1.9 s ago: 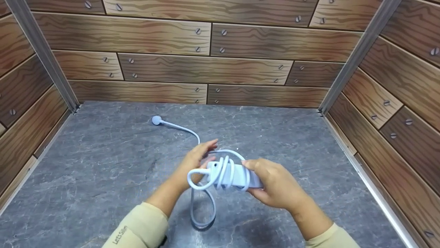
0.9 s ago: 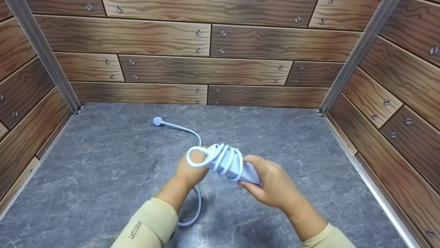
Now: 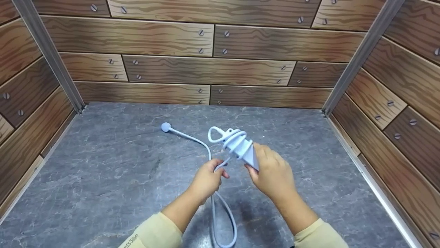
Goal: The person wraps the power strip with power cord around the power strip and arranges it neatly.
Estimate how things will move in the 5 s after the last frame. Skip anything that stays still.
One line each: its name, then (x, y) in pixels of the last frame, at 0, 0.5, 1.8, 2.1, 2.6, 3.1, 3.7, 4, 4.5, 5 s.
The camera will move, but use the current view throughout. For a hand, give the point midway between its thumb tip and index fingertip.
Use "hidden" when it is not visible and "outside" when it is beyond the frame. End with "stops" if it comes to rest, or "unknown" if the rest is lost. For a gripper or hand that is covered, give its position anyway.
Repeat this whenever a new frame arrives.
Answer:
light blue power strip with cord: (241, 147) (243, 148) (271, 148) (266, 157) (244, 179) (225, 195) (227, 190) (230, 182) (233, 167) (239, 148)
left hand: (231, 168) (235, 169) (229, 156) (236, 164) (256, 150) (240, 137) (231, 151) (230, 159) (226, 165) (227, 179)
right hand: (256, 157) (259, 156) (287, 160) (283, 167) (261, 177) (239, 193) (236, 191) (241, 183) (245, 171) (251, 158)

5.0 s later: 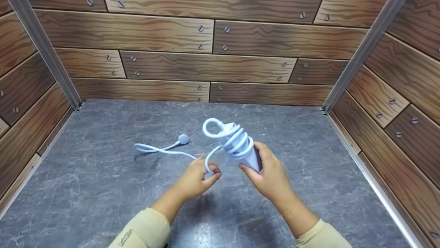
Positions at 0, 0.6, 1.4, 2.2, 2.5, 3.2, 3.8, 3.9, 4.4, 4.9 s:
light blue power strip with cord: (239, 147) (253, 143) (279, 147) (260, 169) (243, 180) (223, 215) (222, 203) (221, 195) (236, 156) (245, 146)
left hand: (227, 178) (216, 175) (187, 146) (212, 126) (222, 116) (208, 116) (205, 148) (209, 155) (210, 173) (207, 165)
right hand: (252, 157) (264, 154) (289, 161) (270, 170) (254, 179) (236, 208) (234, 199) (234, 193) (247, 166) (255, 158)

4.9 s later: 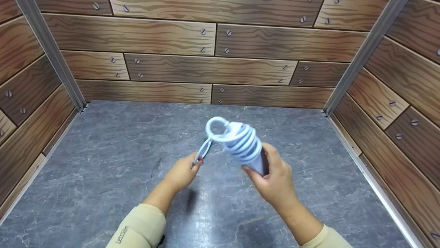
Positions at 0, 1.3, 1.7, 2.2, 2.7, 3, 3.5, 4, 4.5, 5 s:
light blue power strip with cord: (246, 147) (276, 130) (276, 137) (266, 146) (245, 166) (231, 183) (231, 191) (237, 168) (239, 146) (246, 147)
left hand: (209, 165) (204, 158) (216, 163) (224, 158) (220, 142) (221, 137) (207, 146) (211, 151) (224, 166) (216, 171)
right hand: (256, 158) (288, 145) (287, 151) (279, 158) (262, 169) (249, 176) (249, 183) (254, 169) (256, 155) (266, 154)

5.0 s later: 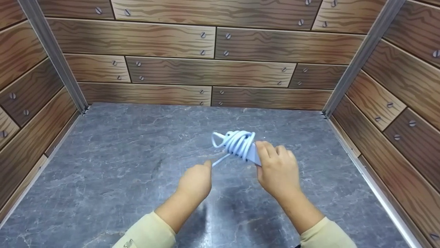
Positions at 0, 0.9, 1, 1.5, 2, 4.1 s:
light blue power strip with cord: (245, 147) (255, 145) (263, 140) (263, 146) (245, 168) (226, 176)
left hand: (215, 171) (206, 187) (203, 188) (207, 179) (231, 168) unknown
right hand: (264, 155) (267, 155) (270, 153) (275, 157) (261, 173) (241, 177)

